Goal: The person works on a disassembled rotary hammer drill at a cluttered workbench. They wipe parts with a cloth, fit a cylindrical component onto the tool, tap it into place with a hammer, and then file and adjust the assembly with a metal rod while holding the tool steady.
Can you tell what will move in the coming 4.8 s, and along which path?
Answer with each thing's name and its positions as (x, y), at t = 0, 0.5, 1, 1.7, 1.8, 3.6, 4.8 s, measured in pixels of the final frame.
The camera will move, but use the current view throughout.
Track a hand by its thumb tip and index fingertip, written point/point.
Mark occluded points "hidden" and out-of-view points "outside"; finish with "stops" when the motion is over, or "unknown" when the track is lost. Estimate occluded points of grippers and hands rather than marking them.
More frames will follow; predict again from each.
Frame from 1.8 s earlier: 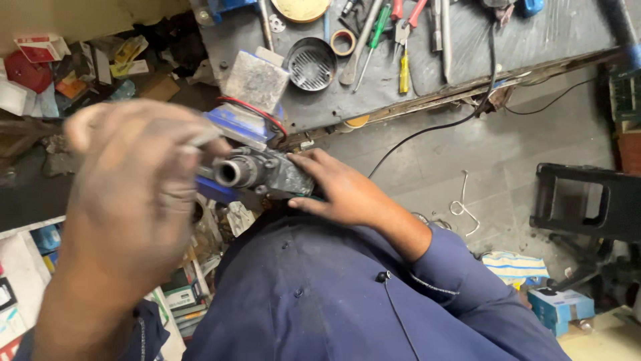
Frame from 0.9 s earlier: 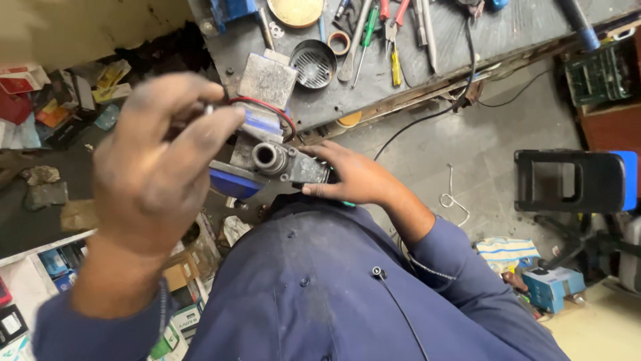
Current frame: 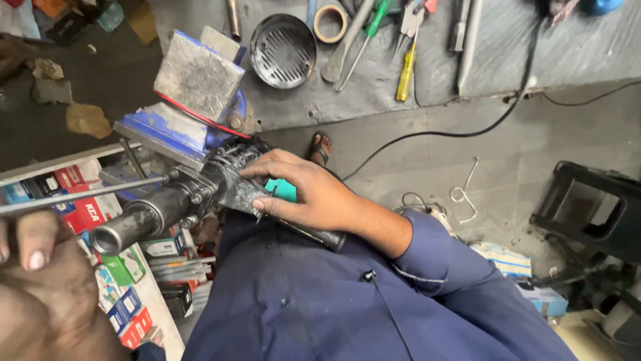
long L-shaped metal hex key: (70, 198) (70, 198) (33, 248) (79, 251) (72, 247) (39, 157) (46, 215)
left hand: outside/(16, 263) outside/(8, 146) (17, 265)/outside (22, 232)/(26, 217) (65, 246)/(20, 217) (123, 177)/(111, 135) outside
right hand: (258, 207)/(243, 174) (237, 200)/(221, 167) (243, 207)/(228, 177) (241, 219)/(231, 157) (241, 219)/(233, 157) outside/(24, 83) (134, 249)/(79, 204)

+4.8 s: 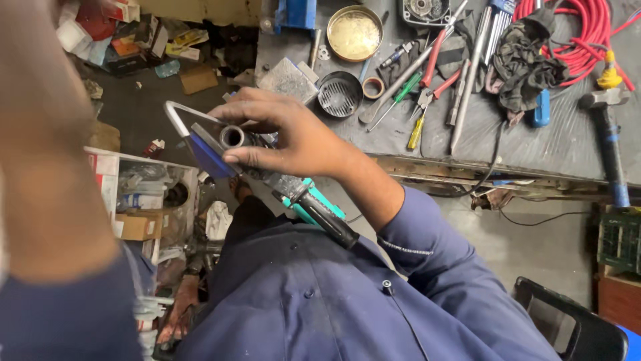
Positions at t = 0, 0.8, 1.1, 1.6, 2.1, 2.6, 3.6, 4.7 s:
long L-shaped metal hex key: (190, 111) (201, 74) (209, 89) (223, 116) (194, 82) (201, 92) (211, 108) (203, 103)
left hand: (168, 60)/(132, 4) (207, 97)/(210, 52) (207, 103)/(236, 58) (240, 93)/(234, 61) (163, 50)/(213, 76) (215, 80)/(234, 73) (187, 38)/(214, 56) (172, 70)/(172, 11)
right hand: (229, 162)/(209, 115) (235, 162)/(232, 114) (237, 160)/(234, 111) (237, 161)/(233, 110) (236, 163)/(241, 119) (237, 163)/(240, 118) (250, 177)/(263, 103) (247, 182)/(260, 109)

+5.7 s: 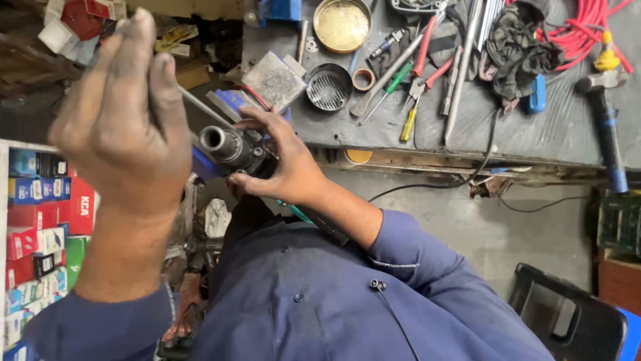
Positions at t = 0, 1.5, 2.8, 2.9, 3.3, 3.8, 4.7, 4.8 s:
long L-shaped metal hex key: (197, 103) (136, 114) (166, 106) (163, 105) (185, 42) (152, 107) (146, 137) (142, 146)
left hand: (163, 70)/(145, 31) (147, 109)/(158, 93) (184, 18)/(203, 75) (185, 38)/(202, 80) (184, 60)/(158, 57) (156, 19)/(173, 74) (114, 105)/(103, 116) (108, 135)/(97, 135)
right hand: (237, 181)/(245, 106) (219, 176)/(243, 125) (166, 170)/(196, 99) (171, 171)/(201, 97) (187, 171)/(217, 102) (198, 178)/(226, 110) (234, 195)/(259, 102) (244, 187)/(266, 97)

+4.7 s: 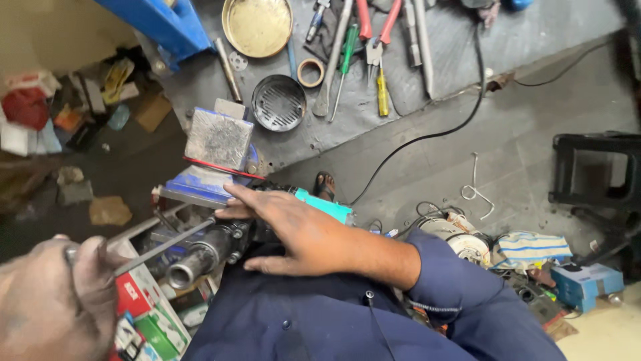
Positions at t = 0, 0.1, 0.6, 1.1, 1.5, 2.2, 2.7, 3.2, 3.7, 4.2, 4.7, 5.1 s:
long L-shaped metal hex key: (148, 255) (151, 259) (164, 238) (137, 352) (156, 347) (193, 328) (227, 286) (249, 259) (264, 240) (254, 232) (254, 230) (259, 260)
left hand: (103, 250)/(102, 260) (116, 271)/(108, 274) (118, 296)/(121, 264) outside outside/(170, 315) (188, 349)/(172, 341) (205, 348)/(211, 354) outside (239, 281)/(224, 270) (239, 270)/(226, 269) (240, 273)/(226, 270) (230, 289)/(222, 287)
right hand: (253, 271)/(229, 183) (258, 260)/(232, 171) (277, 260)/(252, 184) (275, 257)/(254, 213) (270, 256)/(245, 220) (270, 253)/(246, 219) (269, 249)/(249, 218) (277, 303)/(245, 286) (301, 215)/(267, 205) (281, 194)/(241, 197) (280, 193)/(245, 194) (301, 241)/(269, 229)

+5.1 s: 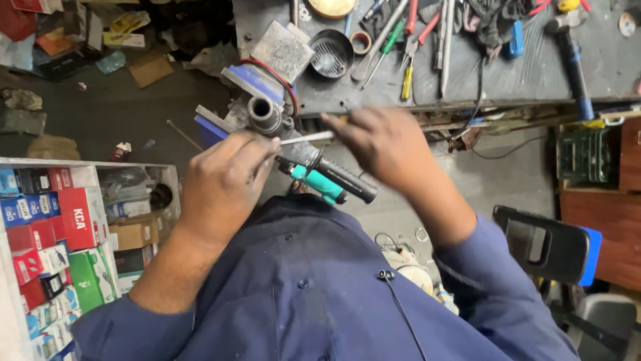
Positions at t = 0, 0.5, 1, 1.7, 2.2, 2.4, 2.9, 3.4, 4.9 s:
long L-shaped metal hex key: (306, 138) (214, 208) (306, 134) (300, 106) (294, 99) (298, 100) (309, 120) (314, 144) (277, 207)
left hand: (273, 155)/(272, 145) (222, 155)/(228, 132) (268, 157)/(263, 141) (282, 146)/(278, 134) (292, 143)/(284, 142) (288, 141)/(280, 134) (282, 149)/(273, 143) (277, 152)/(274, 141) (277, 217)/(283, 198)
right hand: (341, 140)/(321, 117) (214, 253)/(203, 253) (368, 127)/(336, 119) (331, 78)/(317, 76) (313, 62)/(298, 66) (326, 68)/(305, 69) (355, 106)/(334, 99) (359, 153)/(345, 144) (303, 268)/(302, 259)

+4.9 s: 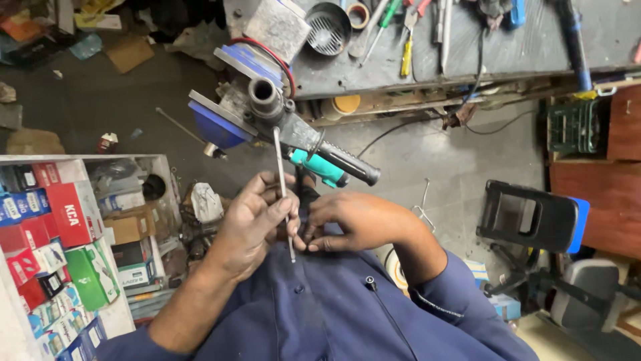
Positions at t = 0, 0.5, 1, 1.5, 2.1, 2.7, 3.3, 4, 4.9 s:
long L-shaped metal hex key: (283, 193) (227, 114) (258, 138) (326, 109) (327, 89) (326, 70) (328, 171) (214, 94) (332, 134)
left hand: (284, 203)/(289, 183) (169, 109)/(184, 108) (250, 119)/(247, 111) (287, 128)/(277, 117) (289, 123)/(282, 116) (300, 118)/(300, 106) (335, 171)/(327, 160) (201, 69)/(233, 82) (301, 155)/(315, 126)
right hand: (313, 252)/(311, 243) (322, 235)/(317, 223) (364, 187)/(352, 173) (372, 108)/(361, 97) (369, 67)/(356, 60) (367, 39)/(346, 35) (373, 231)/(357, 193) (335, 190)/(333, 189) (358, 139)/(352, 125)

